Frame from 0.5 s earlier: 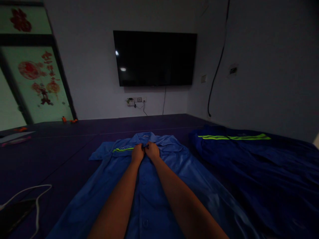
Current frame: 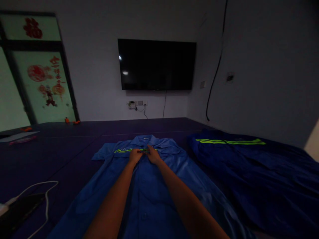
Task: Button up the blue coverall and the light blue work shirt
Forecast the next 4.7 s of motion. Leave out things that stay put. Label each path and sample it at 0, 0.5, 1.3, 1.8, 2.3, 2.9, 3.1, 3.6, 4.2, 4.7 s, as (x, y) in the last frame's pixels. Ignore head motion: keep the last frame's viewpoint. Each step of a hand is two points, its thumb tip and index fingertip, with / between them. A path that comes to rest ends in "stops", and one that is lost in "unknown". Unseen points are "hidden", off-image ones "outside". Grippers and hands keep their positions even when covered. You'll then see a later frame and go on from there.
left hand: (144, 153)/(143, 155) (144, 160)/(143, 163) (141, 162)/(141, 164) (141, 160)/(142, 162) stops
right hand: (147, 154)/(146, 146) (147, 163)/(143, 161) stops

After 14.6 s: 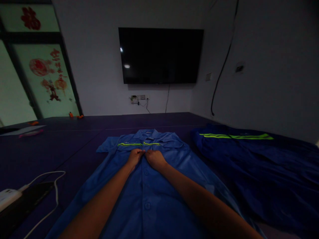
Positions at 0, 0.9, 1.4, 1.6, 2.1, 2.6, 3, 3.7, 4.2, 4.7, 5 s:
left hand: (147, 150)/(143, 157) (145, 151)/(143, 158) (147, 151)/(144, 157) (147, 150)/(143, 157) (148, 151)/(145, 156) (147, 151)/(145, 157) (147, 152)/(145, 156) (145, 153)/(145, 156) (144, 154)/(146, 154) stops

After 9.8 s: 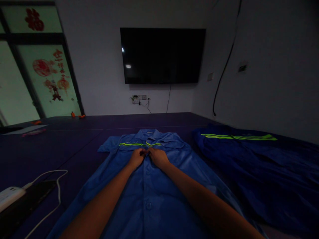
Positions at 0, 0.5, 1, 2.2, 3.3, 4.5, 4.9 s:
left hand: (146, 155)/(148, 153) (146, 155)/(149, 153) (147, 154)/(149, 154) (146, 155)/(148, 153) (148, 175)/(146, 178) (148, 172)/(148, 176) (148, 172)/(148, 174)
right hand: (150, 154)/(148, 153) (150, 154)/(148, 153) (150, 155)/(148, 154) (153, 152)/(150, 149) (152, 176)/(149, 175) stops

